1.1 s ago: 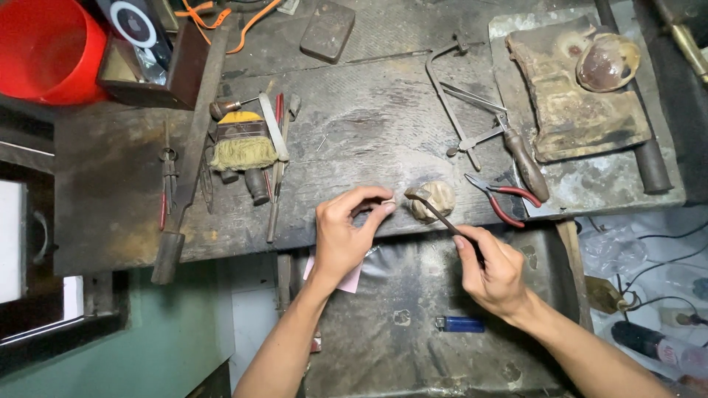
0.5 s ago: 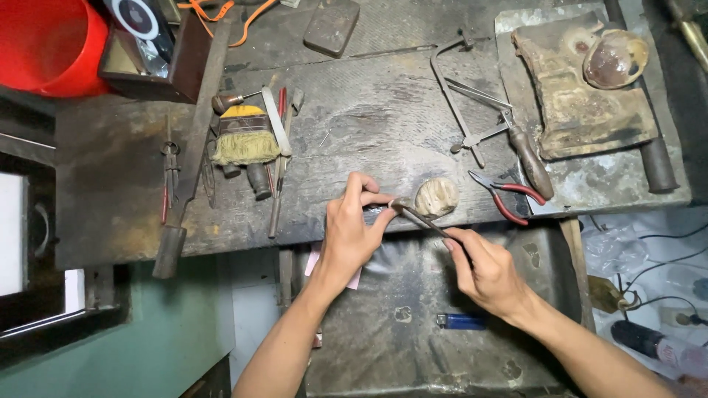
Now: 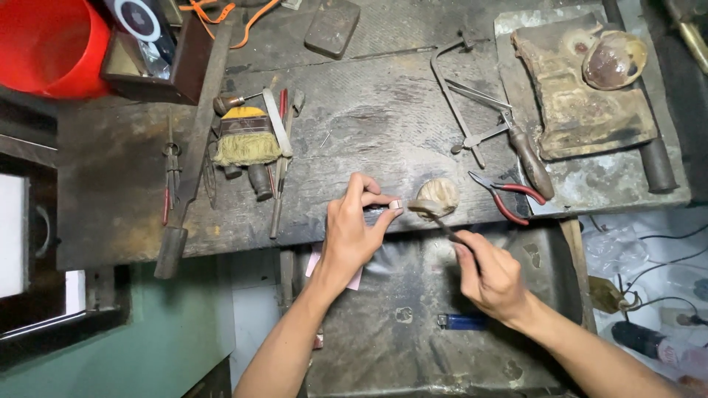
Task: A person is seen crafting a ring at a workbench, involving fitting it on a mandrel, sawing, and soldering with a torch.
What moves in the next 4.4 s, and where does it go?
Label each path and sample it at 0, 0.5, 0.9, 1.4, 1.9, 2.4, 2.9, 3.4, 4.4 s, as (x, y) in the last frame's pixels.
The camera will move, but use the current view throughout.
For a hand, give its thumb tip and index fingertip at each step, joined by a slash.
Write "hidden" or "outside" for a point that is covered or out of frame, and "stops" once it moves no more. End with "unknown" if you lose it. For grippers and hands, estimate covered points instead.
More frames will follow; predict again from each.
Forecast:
small jeweler's hammer: (445, 227) (441, 221) (443, 227) (443, 225) (448, 220) (448, 228) (445, 227) (440, 223) (459, 208)
left hand: (397, 213)/(378, 196) (399, 209)/(392, 204) (397, 210)/(379, 184) (399, 211)/(381, 187) (400, 209)/(390, 189) (401, 211)/(384, 187) (401, 211)/(386, 184) (397, 212)/(386, 179) (414, 216)/(410, 188)
right hand: (456, 243)/(449, 237) (460, 240)/(453, 235) (462, 244)/(454, 237) (463, 243)/(454, 238) (471, 240)/(462, 233) (466, 246)/(458, 240) (466, 246)/(459, 240) (455, 237)/(448, 235) (475, 233)/(470, 228)

